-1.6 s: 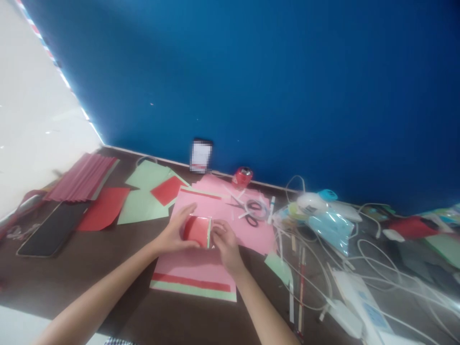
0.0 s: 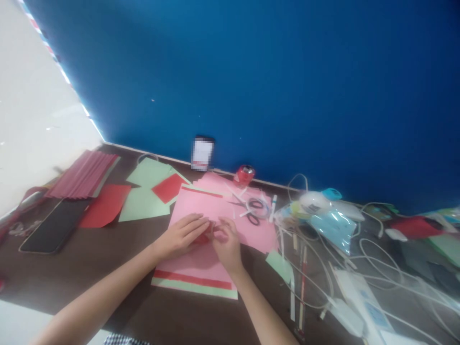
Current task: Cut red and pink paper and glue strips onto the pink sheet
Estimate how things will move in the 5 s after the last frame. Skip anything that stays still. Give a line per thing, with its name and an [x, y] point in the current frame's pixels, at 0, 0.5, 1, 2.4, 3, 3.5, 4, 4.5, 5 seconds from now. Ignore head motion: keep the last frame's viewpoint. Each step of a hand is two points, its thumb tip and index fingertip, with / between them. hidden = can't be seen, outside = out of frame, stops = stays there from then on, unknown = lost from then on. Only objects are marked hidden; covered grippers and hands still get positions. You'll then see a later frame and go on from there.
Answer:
clear packet of small paper squares: [199, 231] [195, 228] [157, 190] [145, 186] stops
small red paper square: [204, 233] [207, 227] [217, 225] [195, 219] [197, 219] [197, 219] [198, 218] [196, 218] [194, 217]
black-handled scissors: [247, 209] [247, 209] [247, 209] [247, 209] [248, 208] [248, 208] [251, 210] [255, 211] [239, 214]
pink sheet with red and green strips: [199, 241] [199, 241] [199, 241] [185, 240] stops
left hand: [198, 236]/[211, 225] [198, 235]/[207, 219] [163, 199]/[160, 187] [188, 218]/[189, 211] [186, 219]/[192, 215] [186, 219]/[193, 215] [187, 220]/[193, 212] [187, 219]/[193, 212] [190, 217]/[191, 210]
right hand: [211, 232]/[212, 231] [217, 226]/[216, 229] [230, 221]/[227, 224] [212, 231]/[207, 220] [259, 216]/[257, 214] [253, 218]/[253, 215] unknown

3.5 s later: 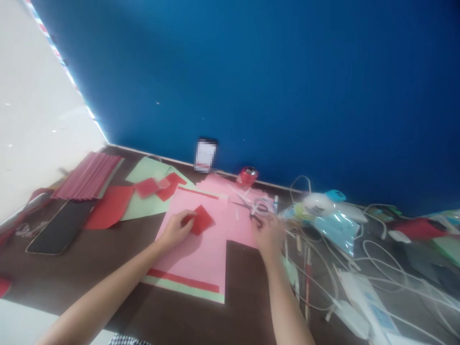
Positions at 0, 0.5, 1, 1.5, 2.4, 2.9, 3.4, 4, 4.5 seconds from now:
small red paper square: [201, 220] [202, 220] [200, 219] [198, 218] [197, 213] [197, 214] [198, 215] [198, 216] [195, 208]
black-handled scissors: [252, 210] [256, 211] [261, 213] [245, 216] [221, 231] [216, 236] [215, 236] [215, 235] [226, 231]
left hand: [191, 221]/[197, 216] [191, 222]/[197, 214] [191, 221]/[197, 213] [194, 219]/[195, 212] [195, 217]/[192, 207] [196, 219]/[194, 208] [197, 220]/[195, 208] [196, 220]/[195, 209] [193, 215]/[192, 203]

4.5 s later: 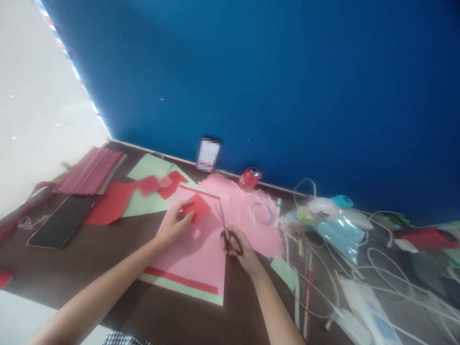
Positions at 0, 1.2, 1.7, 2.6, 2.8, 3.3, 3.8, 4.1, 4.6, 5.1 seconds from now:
small red paper square: [196, 208] [232, 213] [230, 206] stops
black-handled scissors: [226, 233] [245, 224] [242, 223] [240, 220] [240, 221] [241, 220] [241, 218] [242, 217] [238, 220] [237, 217]
left hand: [193, 214]/[193, 203] [230, 225]/[229, 215] [230, 221]/[226, 204] [228, 219]/[227, 205] [226, 219]/[226, 205] [225, 217]/[226, 204] [225, 217]/[226, 203] [225, 216]/[227, 204] stops
right hand: [230, 232]/[228, 240] [244, 224]/[243, 232] [243, 223]/[242, 232] [240, 218]/[238, 226] [240, 219]/[238, 226] [240, 218]/[239, 226] [241, 217]/[239, 224] [241, 216]/[238, 222] [237, 216]/[237, 225] [231, 209]/[236, 212]

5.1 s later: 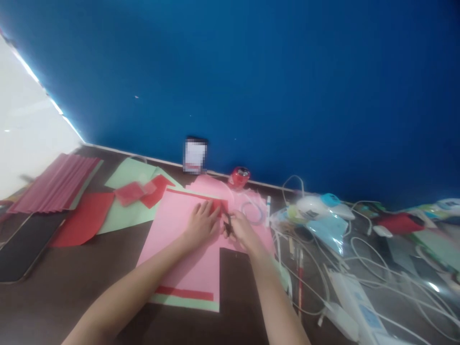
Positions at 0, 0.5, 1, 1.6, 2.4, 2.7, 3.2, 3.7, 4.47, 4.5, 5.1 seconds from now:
small red paper square: [218, 208] [219, 208] [217, 220] [217, 226] [217, 219] [215, 217] [209, 210] [207, 206] [213, 217] stops
black-handled scissors: [227, 221] [240, 216] [244, 225] [235, 225] [234, 226] [229, 226] [235, 235] [235, 240] [232, 241] stops
left hand: [217, 222]/[220, 208] [217, 221]/[219, 208] [215, 222]/[215, 225] [216, 226]/[216, 224] [217, 219]/[217, 212] [214, 217]/[213, 206] [207, 207]/[207, 197] [207, 205]/[204, 193] [213, 216]/[214, 204] stops
right hand: [221, 213]/[226, 216] [237, 214]/[238, 217] [241, 223]/[242, 225] [229, 226]/[237, 225] [228, 226]/[235, 228] [223, 229]/[231, 231] [240, 237]/[233, 232] [242, 241]/[232, 236] [239, 244]/[231, 241] stops

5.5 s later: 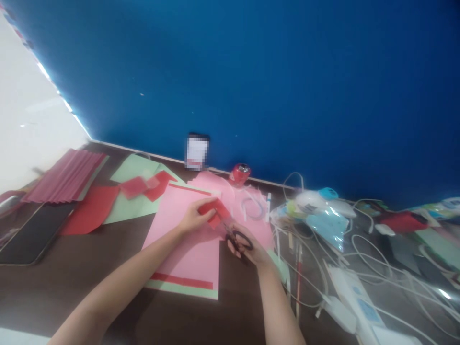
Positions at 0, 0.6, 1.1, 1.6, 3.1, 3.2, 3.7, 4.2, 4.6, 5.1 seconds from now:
black-handled scissors: [231, 234] [231, 233] [230, 233] [229, 233] [227, 233] [227, 233] [227, 233] [226, 232] [226, 232] [241, 241]
left hand: [215, 211]/[216, 199] [214, 210]/[216, 200] [213, 208]/[215, 199] [208, 203]/[214, 198] [205, 202]/[213, 198] [205, 202]/[213, 198] [205, 202]/[213, 198] [205, 202]/[212, 197] [208, 204]/[212, 196] [209, 207]/[210, 203]
right hand: [236, 230]/[230, 235] [234, 233]/[231, 233] [233, 231]/[231, 235] [231, 233]/[231, 234] [230, 232]/[232, 235] [229, 234]/[231, 235] [229, 235]/[231, 236] [229, 234]/[231, 235] [229, 234]/[231, 234] [252, 241]/[239, 237]

